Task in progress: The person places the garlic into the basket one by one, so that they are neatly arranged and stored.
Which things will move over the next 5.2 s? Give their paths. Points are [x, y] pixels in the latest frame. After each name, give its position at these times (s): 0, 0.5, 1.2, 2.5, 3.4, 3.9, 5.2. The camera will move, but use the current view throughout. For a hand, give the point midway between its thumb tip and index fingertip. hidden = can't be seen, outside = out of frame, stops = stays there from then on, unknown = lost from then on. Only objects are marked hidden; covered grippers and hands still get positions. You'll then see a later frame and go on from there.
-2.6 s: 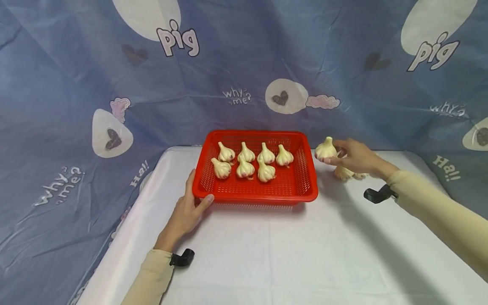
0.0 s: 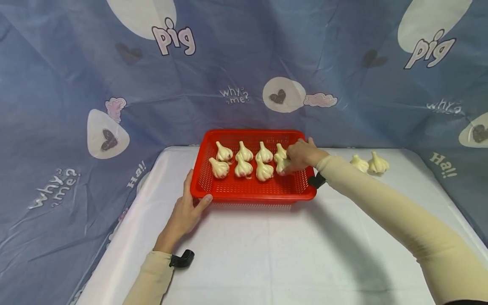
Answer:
right hand: [282, 172] [281, 170] [279, 171] [280, 173] [324, 153] [336, 169] [336, 170]

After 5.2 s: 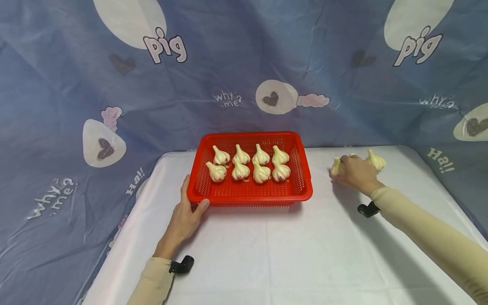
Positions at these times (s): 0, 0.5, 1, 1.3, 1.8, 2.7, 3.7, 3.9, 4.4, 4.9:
white garlic bulb: [338, 169] [337, 162] [333, 159] [326, 153] [311, 146] [281, 150] [241, 168] [240, 169] [230, 174] [223, 179]
right hand: [332, 169] [331, 166] [326, 163] [318, 158] [303, 150] [276, 155] [238, 170] [235, 170] [224, 177] [219, 181]

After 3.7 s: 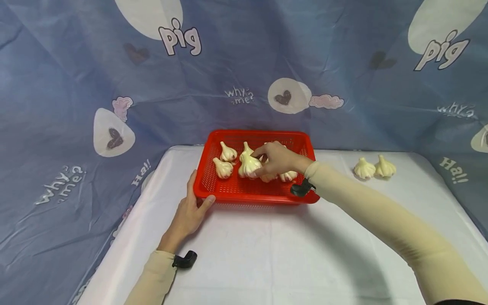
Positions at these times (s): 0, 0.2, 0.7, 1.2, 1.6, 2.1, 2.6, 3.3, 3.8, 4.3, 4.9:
white garlic bulb: [250, 166] [249, 168] [238, 172] [231, 176] [229, 181] [225, 183] [223, 184] stops
right hand: [246, 168] [243, 168] [232, 174] [226, 179] [224, 183] [222, 186] [222, 188] [220, 188] [220, 189] [226, 179] [279, 154]

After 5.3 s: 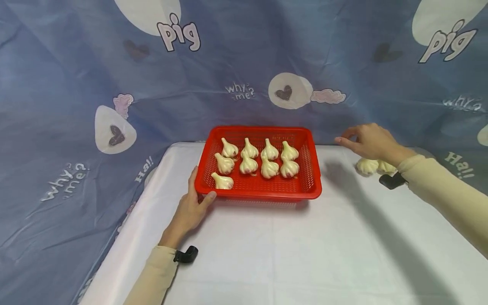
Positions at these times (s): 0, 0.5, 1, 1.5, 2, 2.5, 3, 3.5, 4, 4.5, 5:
white garlic bulb: [367, 166] [367, 166] [365, 164] [364, 165] [364, 166] [364, 162] [355, 161] [349, 154] [337, 145] [322, 147] [311, 149]
right hand: [332, 142] [361, 155] [361, 164] [359, 166] [358, 166] [360, 163] [349, 163] [344, 158] [331, 151] [317, 151] [308, 152]

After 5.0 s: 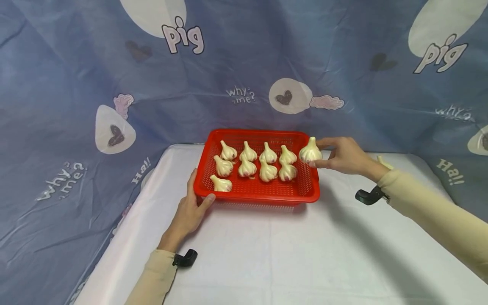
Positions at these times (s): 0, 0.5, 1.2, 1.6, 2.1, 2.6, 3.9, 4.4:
white garlic bulb: [310, 152] [297, 157] [274, 161] [265, 171] [256, 175] [252, 177] [247, 184] [247, 185]
right hand: [307, 156] [294, 161] [270, 164] [261, 173] [252, 177] [249, 178] [244, 185] [245, 187]

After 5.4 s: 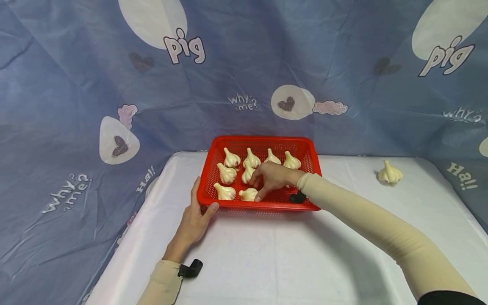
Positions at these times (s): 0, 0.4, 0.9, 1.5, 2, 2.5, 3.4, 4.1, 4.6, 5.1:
white garlic bulb: [390, 174] [390, 174] [390, 174] [390, 174] [390, 174] [390, 174] [391, 172] [389, 173] [389, 173] [381, 169]
right hand: [248, 193] [249, 196] [250, 195] [253, 188] [294, 162] [355, 158] [384, 174] [383, 174] [383, 175] [373, 172]

